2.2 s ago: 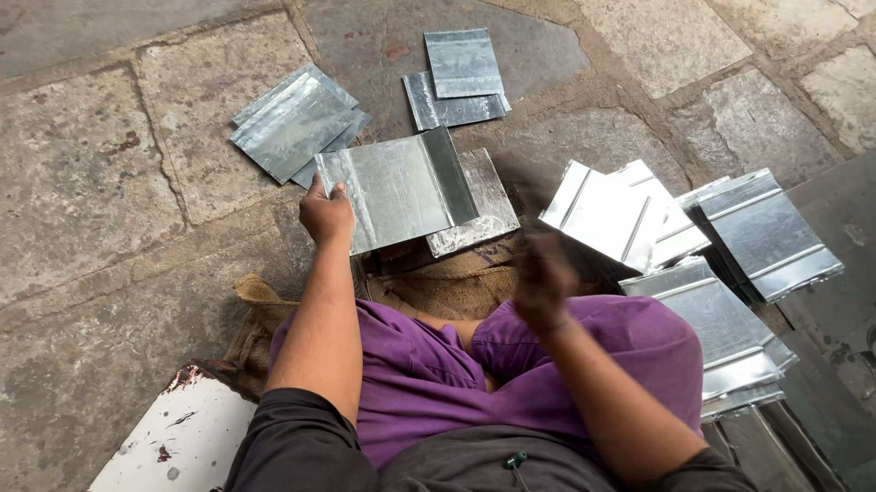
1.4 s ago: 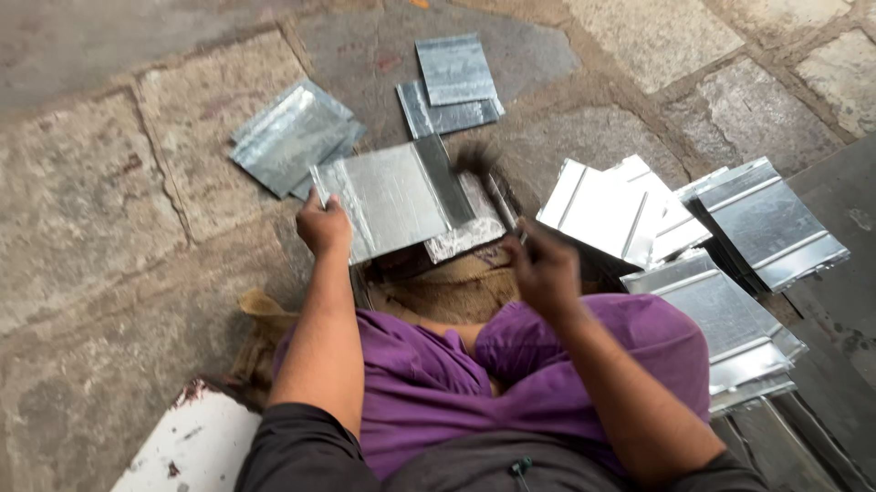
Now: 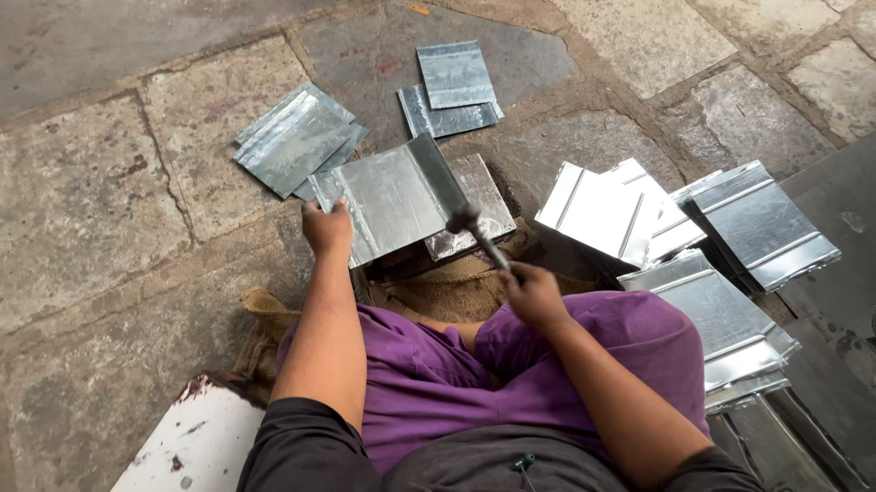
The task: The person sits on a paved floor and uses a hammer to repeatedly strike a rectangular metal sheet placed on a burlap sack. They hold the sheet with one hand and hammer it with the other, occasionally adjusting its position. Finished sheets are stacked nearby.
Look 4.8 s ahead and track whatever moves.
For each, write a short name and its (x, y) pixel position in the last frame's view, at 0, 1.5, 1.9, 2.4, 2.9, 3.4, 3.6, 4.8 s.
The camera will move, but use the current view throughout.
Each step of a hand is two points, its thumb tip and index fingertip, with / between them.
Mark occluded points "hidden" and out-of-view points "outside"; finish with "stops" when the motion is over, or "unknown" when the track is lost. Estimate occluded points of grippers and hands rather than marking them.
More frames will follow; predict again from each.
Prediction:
ball-peen hammer: (487, 246) (525, 243) (527, 187) (481, 233) (493, 226) (680, 223) (503, 206) (510, 187)
galvanized metal sheet with flattened ridges: (387, 198) (428, 217) (390, 194) (388, 195) (396, 194) (402, 197) (403, 198) (405, 204)
left hand: (341, 199)/(317, 201) (387, 211)/(364, 219) (358, 196)/(318, 210) (359, 197)/(323, 209) (362, 194)/(324, 202) (367, 197)/(332, 203) stops
right hand: (501, 270)/(505, 266) (511, 256)/(514, 261) (534, 235)/(538, 212) (500, 255)/(499, 251) (514, 249)/(512, 238) (582, 239)/(580, 218) (515, 245)/(517, 239) (531, 231)/(533, 235)

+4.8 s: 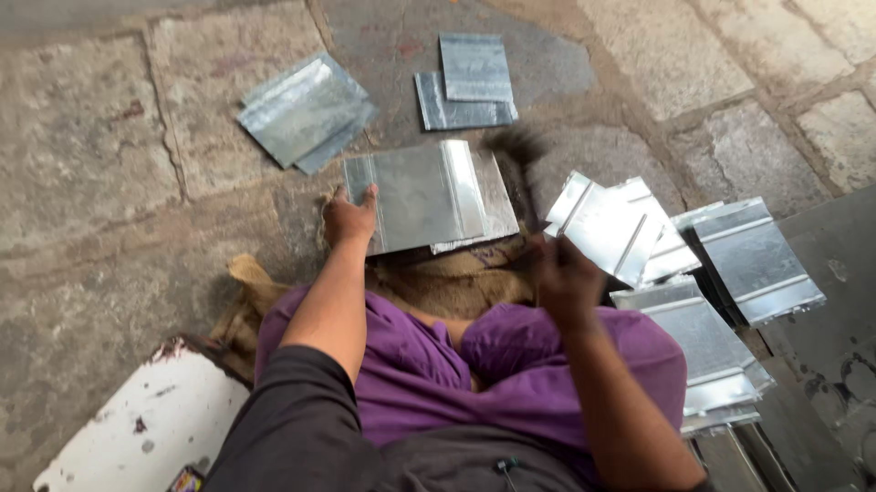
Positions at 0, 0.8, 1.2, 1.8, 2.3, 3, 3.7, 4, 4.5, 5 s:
ball-peen hammer: (528, 194) (771, 234) (546, 175) (572, 154) (507, 193) (633, 134) (678, 180) (510, 178) (484, 207) (481, 205)
galvanized metal sheet with flattened ridges: (415, 197) (415, 205) (413, 203) (409, 206) (410, 213) (410, 216) (410, 218) stops
left hand: (374, 185)/(347, 189) (372, 192)/(347, 194) (370, 190)/(349, 194) (365, 195)/(344, 197) (364, 198)/(340, 197) (364, 202)/(337, 200) (365, 206)/(329, 193) stops
right hand: (544, 240)/(544, 245) (656, 256)/(662, 227) (551, 227)/(547, 229) (563, 215)/(561, 200) (513, 234)/(520, 217) (594, 204)/(586, 189) (577, 218)/(590, 186) (511, 218)/(507, 216) (493, 231)/(500, 219) (496, 226)/(498, 217)

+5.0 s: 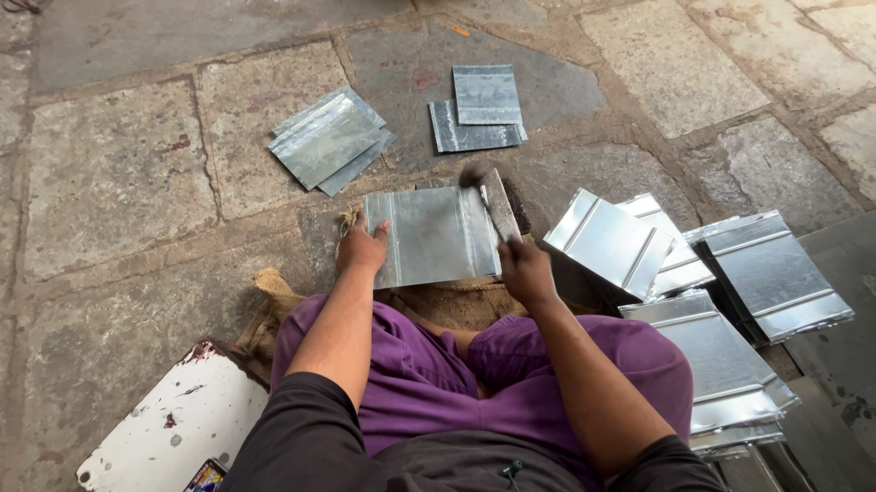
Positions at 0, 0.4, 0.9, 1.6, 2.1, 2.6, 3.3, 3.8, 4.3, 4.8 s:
ball-peen hammer: (493, 216) (524, 177) (504, 191) (492, 216) (501, 206) (516, 200) (604, 178) (537, 192) (515, 200) (540, 191)
galvanized metal sheet with flattened ridges: (431, 236) (429, 237) (425, 241) (422, 236) (423, 233) (416, 227) (408, 220) (408, 225) (411, 228) (416, 239)
left hand: (386, 223)/(358, 210) (384, 224)/(356, 213) (379, 225)/(351, 214) (375, 220)/(359, 225) (375, 215)/(356, 220) (369, 211)/(352, 217) (358, 208)/(342, 217) (358, 212)/(344, 220) (362, 214)/(347, 222) (368, 219)/(354, 225)
right hand: (507, 235)/(510, 227) (510, 219)/(510, 216) (501, 229)/(503, 219) (502, 239)/(506, 230) (505, 243)/(510, 235) (515, 246)/(517, 238) (585, 236)/(590, 215) (534, 243)/(538, 229) (516, 245)/(519, 233) (531, 232)/(531, 226)

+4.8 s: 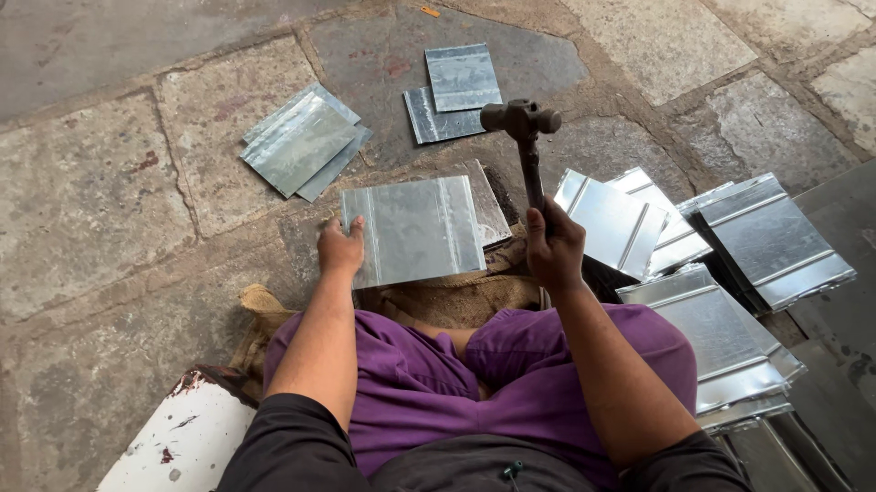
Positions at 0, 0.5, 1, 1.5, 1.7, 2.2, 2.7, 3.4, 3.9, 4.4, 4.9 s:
ball-peen hammer: (531, 175) (501, 211) (507, 232) (498, 229) (509, 215) stops
galvanized metal sheet with flattened ridges: (412, 231) (408, 233) (349, 160) (427, 45) (465, 71) stops
shiny metal sheet with two raised ridges: (606, 224) (606, 224) (606, 224) (606, 224) (606, 224) (606, 198) (604, 197) (600, 192) (616, 178) (576, 141) (431, 189)
left hand: (361, 218)/(348, 225) (345, 220)/(345, 227) (272, 181)/(288, 185) (356, 89)/(359, 104) (379, 166)/(382, 177) (386, 193)/(387, 199) (381, 194)/(381, 197) (397, 197)/(395, 198) (403, 191)/(400, 195) (449, 195)/(419, 160) (354, 186)/(365, 203)
right hand: (528, 215)/(527, 208) (508, 239)/(512, 237) (498, 254)/(510, 220) (495, 257)/(510, 222) (532, 229)/(546, 214) (664, 201)/(687, 212) (648, 215)/(672, 230) (610, 250)/(629, 198) (627, 215)/(624, 204) (655, 164)/(653, 161) (568, 180)/(579, 162)

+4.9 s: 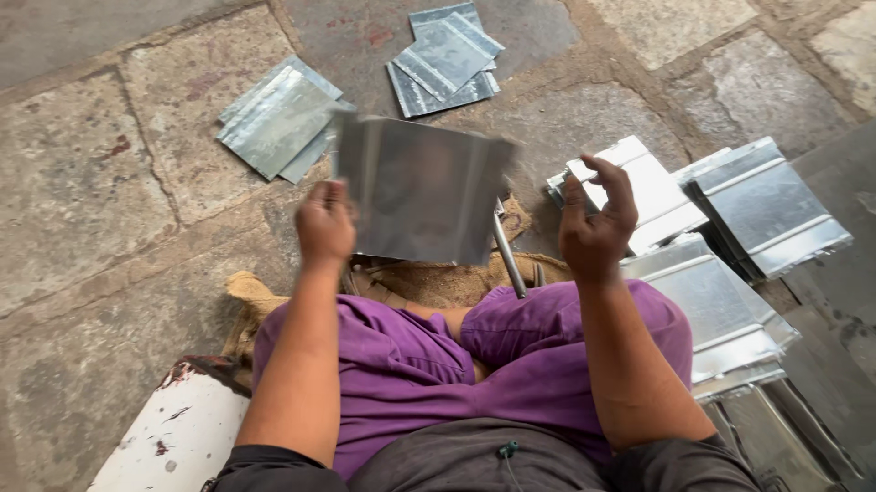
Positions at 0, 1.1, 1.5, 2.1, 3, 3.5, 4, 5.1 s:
ball-peen hammer: (501, 239) (661, 111) (498, 177) (492, 185) (565, 108) (521, 173) (489, 222) (523, 215)
shiny metal sheet with two raised ridges: (422, 189) (396, 198) (395, 206) (396, 206) (397, 202) (394, 204) (396, 202) (388, 198)
left hand: (339, 182)/(351, 199) (366, 192)/(321, 182) (362, 198)/(330, 190) (362, 196)/(324, 187) (358, 189)/(339, 197) (354, 189)/(332, 203) (353, 187)/(333, 206) (352, 190)/(331, 214)
right hand: (566, 180)/(578, 161) (616, 167)/(617, 153) (505, 198)/(505, 175) (512, 190)/(512, 175) (559, 150)/(572, 127) (526, 195)/(531, 202) (508, 222)/(509, 207) (521, 230)/(520, 219)

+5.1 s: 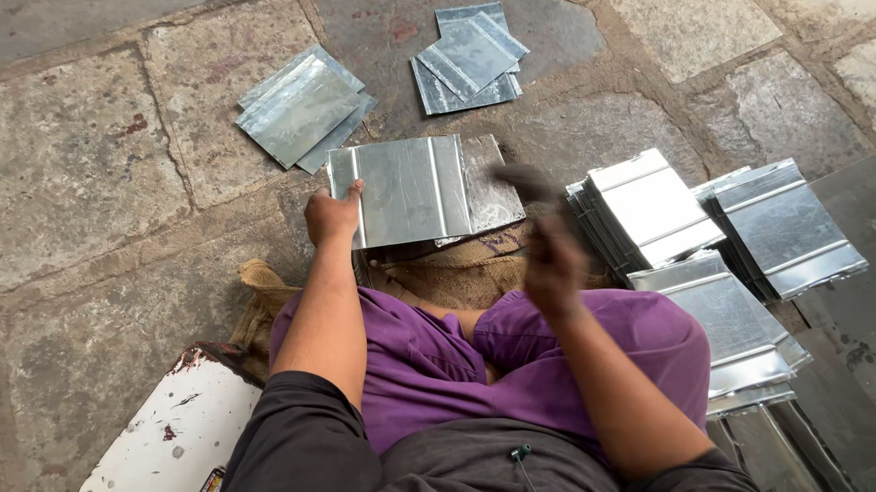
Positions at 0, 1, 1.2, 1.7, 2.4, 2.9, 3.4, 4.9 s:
ball-peen hammer: (539, 216) (559, 154) (535, 188) (504, 206) (524, 197) (536, 208) (544, 201) (542, 179)
shiny metal sheet with two raised ridges: (398, 191) (404, 198) (403, 193) (405, 195) (402, 199) (406, 155) (422, 189) (400, 175)
left hand: (362, 182)/(339, 205) (365, 182)/(340, 201) (364, 181)/(342, 202) (366, 184)/(345, 205) (358, 189)/(343, 201) (359, 178)/(361, 179) (362, 196)/(337, 196) (365, 170)/(323, 178)
right hand: (537, 231)/(536, 220) (551, 189)/(555, 172) (525, 210)/(526, 195) (510, 223)/(512, 213) (519, 211)/(525, 206) (527, 203)/(524, 209) (532, 198)/(531, 200) (534, 212)/(538, 192)

